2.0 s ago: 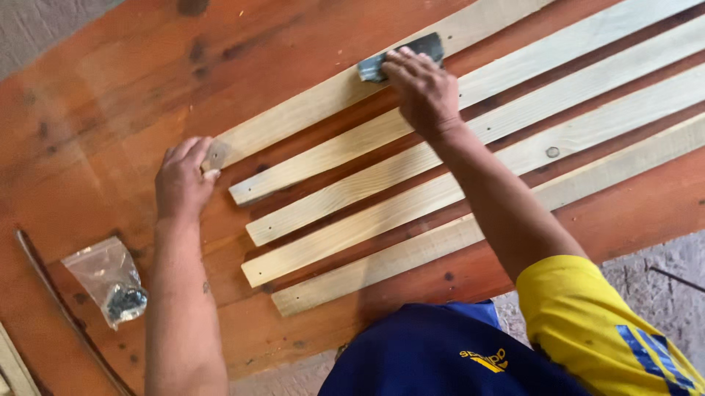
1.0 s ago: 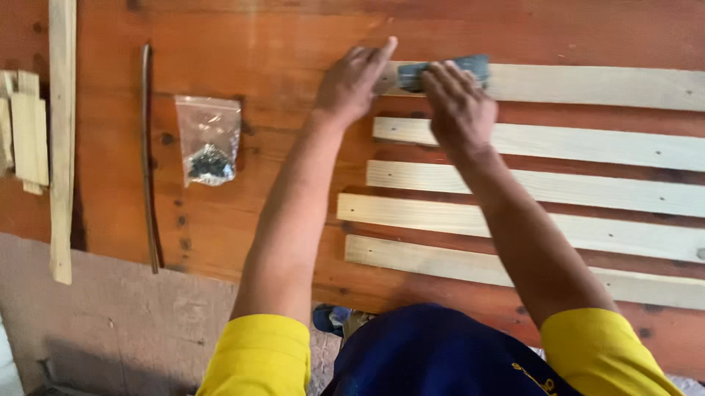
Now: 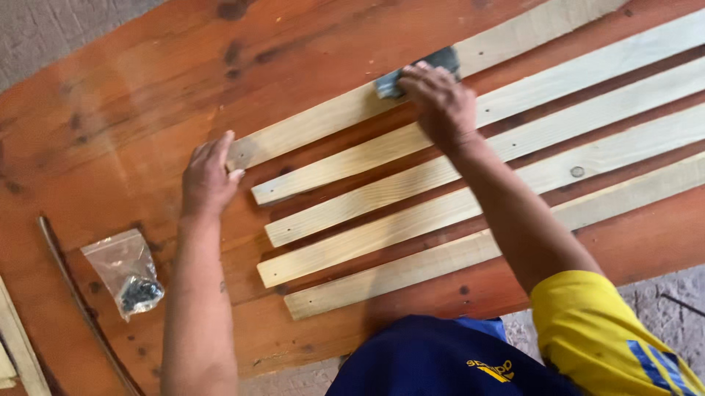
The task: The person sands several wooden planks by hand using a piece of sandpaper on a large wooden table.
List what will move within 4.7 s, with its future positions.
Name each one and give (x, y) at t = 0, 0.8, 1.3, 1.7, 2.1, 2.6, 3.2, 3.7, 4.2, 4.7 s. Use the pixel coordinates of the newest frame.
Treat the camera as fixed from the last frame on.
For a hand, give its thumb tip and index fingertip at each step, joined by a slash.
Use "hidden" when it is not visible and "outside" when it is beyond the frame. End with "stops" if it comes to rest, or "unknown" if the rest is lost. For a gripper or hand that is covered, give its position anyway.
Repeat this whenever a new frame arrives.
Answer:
folded dark gray sandpaper: (418, 72) (511, 50) (539, 215) (551, 273) stops
long pale wooden plank: (518, 234) (518, 234) (518, 234) (527, 201) (527, 197) (541, 209) (533, 195) (343, 163) (217, 187) (197, 199)
long pale wooden plank: (463, 56) (431, 33) stops
left hand: (238, 173)/(230, 132) (302, 208)/(281, 172) (387, 289)/(386, 264) (379, 295)/(378, 265) (376, 288)/(373, 261) (376, 315)/(379, 303) (348, 307)/(348, 296) (283, 351)/(264, 347) (249, 358)/(233, 356) (250, 342)/(223, 351)
right hand: (424, 83)/(399, 82) (510, 58)/(494, 57) (540, 236)/(521, 225) (548, 292)/(536, 282) (564, 270)/(557, 257) (581, 237)/(575, 206) (583, 215)/(564, 186) (358, 154)/(325, 151) (240, 168)/(177, 178) (179, 170)/(170, 182)

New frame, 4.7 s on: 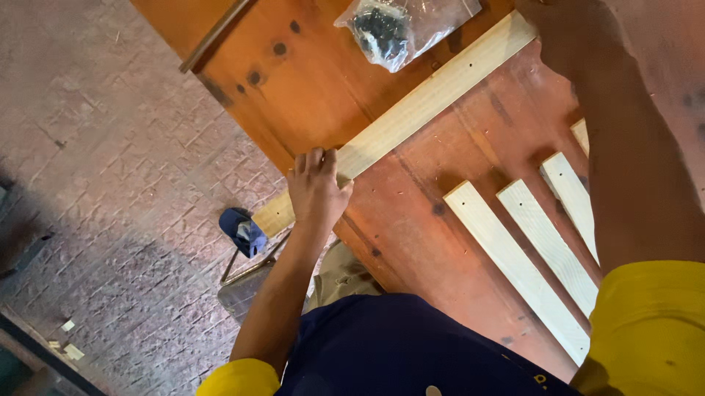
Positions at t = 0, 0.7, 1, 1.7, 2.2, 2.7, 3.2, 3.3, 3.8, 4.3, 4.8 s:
long pale wooden plank: (490, 51) (507, 36) (493, 47) stops
long pale wooden plank: (551, 311) (551, 311) (551, 311) (556, 323) (554, 324) (560, 332) (595, 332) (600, 319) (596, 246) (562, 135) (502, 56)
left hand: (347, 181)/(332, 158) (355, 180)/(337, 152) (434, 216)/(443, 188) (501, 290)/(542, 284) (497, 280)/(540, 274) (502, 287)/(542, 286) (499, 294)/(541, 290) (485, 286)/(524, 278) (431, 252)/(453, 229) (384, 217)/(386, 199) (350, 180)/(343, 159)
right hand: (566, 38)/(539, 24) (591, 83)/(582, 70) (634, 229)/(656, 205) (582, 385)/(615, 379) (580, 380)/(609, 377) (588, 388)/(612, 385) (629, 392)/(660, 375) (644, 381)/(669, 359) (656, 294)/(670, 263) (632, 152)/(618, 111) (582, 57)/(557, 44)

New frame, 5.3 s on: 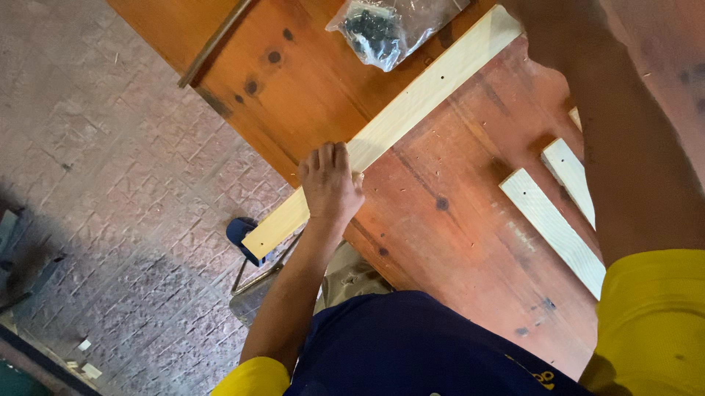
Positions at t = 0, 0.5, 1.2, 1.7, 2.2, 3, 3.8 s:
long pale wooden plank: (589, 272) (589, 272) (589, 272) (596, 296) (594, 296) (632, 304) (643, 197)
left hand: (357, 178)/(342, 152) (366, 178)/(343, 141) (568, 290)/(620, 286) (547, 270)/(592, 269) (541, 255)/(586, 255) (548, 259)/(582, 257) (453, 216)/(473, 197)

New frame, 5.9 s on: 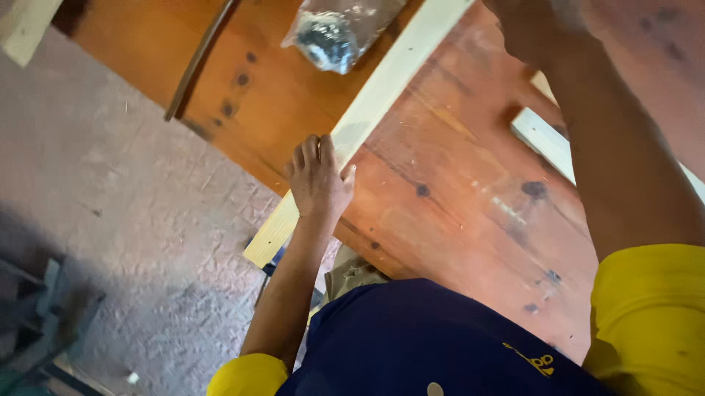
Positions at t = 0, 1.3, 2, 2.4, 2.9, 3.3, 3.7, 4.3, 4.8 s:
long pale wooden plank: (556, 148) (556, 148) (674, 266) (684, 271) outside (629, 147) (514, 63) (422, 36) (418, 41)
left hand: (352, 170)/(328, 142) (598, 239)/(647, 225) (581, 215)/(627, 201) (588, 216)/(625, 208) (569, 211)/(603, 198) (461, 189)/(468, 167) (373, 177)/(365, 169) (325, 172)/(317, 167) (325, 171)/(316, 166)

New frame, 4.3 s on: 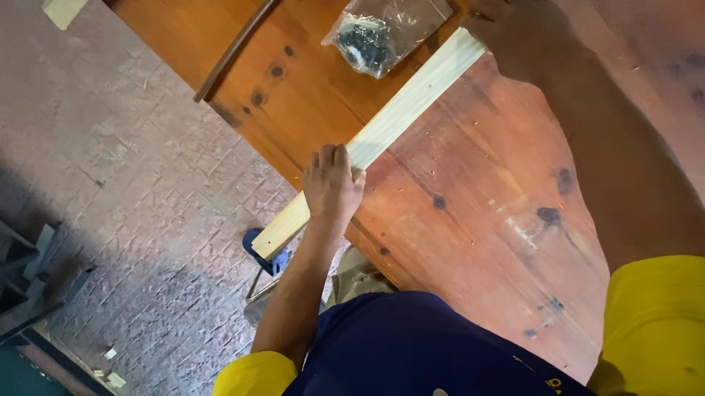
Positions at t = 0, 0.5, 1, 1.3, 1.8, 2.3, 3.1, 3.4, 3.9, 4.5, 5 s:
long pale wooden plank: (460, 49) (455, 54) (464, 43) (498, 20) (498, 20) (498, 20) (498, 20) (498, 20) (498, 20) (498, 20) hidden
long pale wooden plank: (587, 162) (587, 162) (587, 162) (587, 162) (587, 162) outside outside outside (696, 164) (522, 51) (467, 34)
left hand: (348, 170)/(340, 164) (347, 169)/(339, 162) (360, 168)/(345, 149) (441, 166)/(445, 132) (604, 220)/(651, 205) (610, 204)/(663, 186) (615, 200)/(660, 188) (607, 199)/(651, 184) (467, 181)/(475, 153) (371, 169)/(356, 154) (347, 169)/(335, 156)
right hand: (513, 41)/(482, 30) (502, 49)/(468, 26) (509, 51)/(484, 21) (572, 109)/(591, 63) (692, 273)/outside outside outside outside outside (581, 40)/(552, 12) (527, 21)/outside

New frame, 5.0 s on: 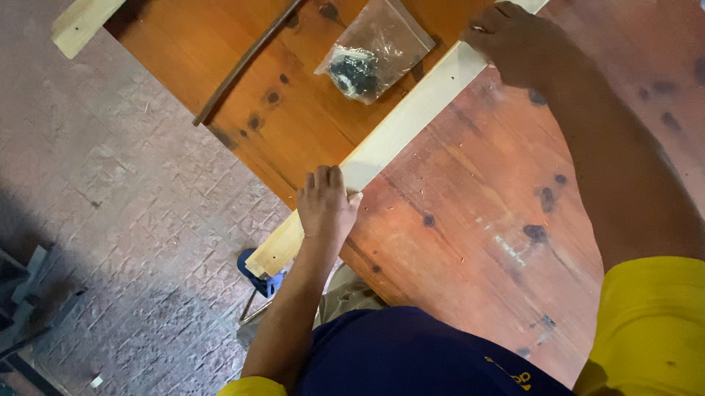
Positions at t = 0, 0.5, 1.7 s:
long pale wooden plank: (455, 73) (448, 75) (504, 102)
left hand: (346, 194)/(334, 182) (344, 190)/(332, 179) (454, 351)/(479, 336)
right hand: (510, 60)/(475, 40) (504, 61)/(469, 43) (492, 370)/(520, 358)

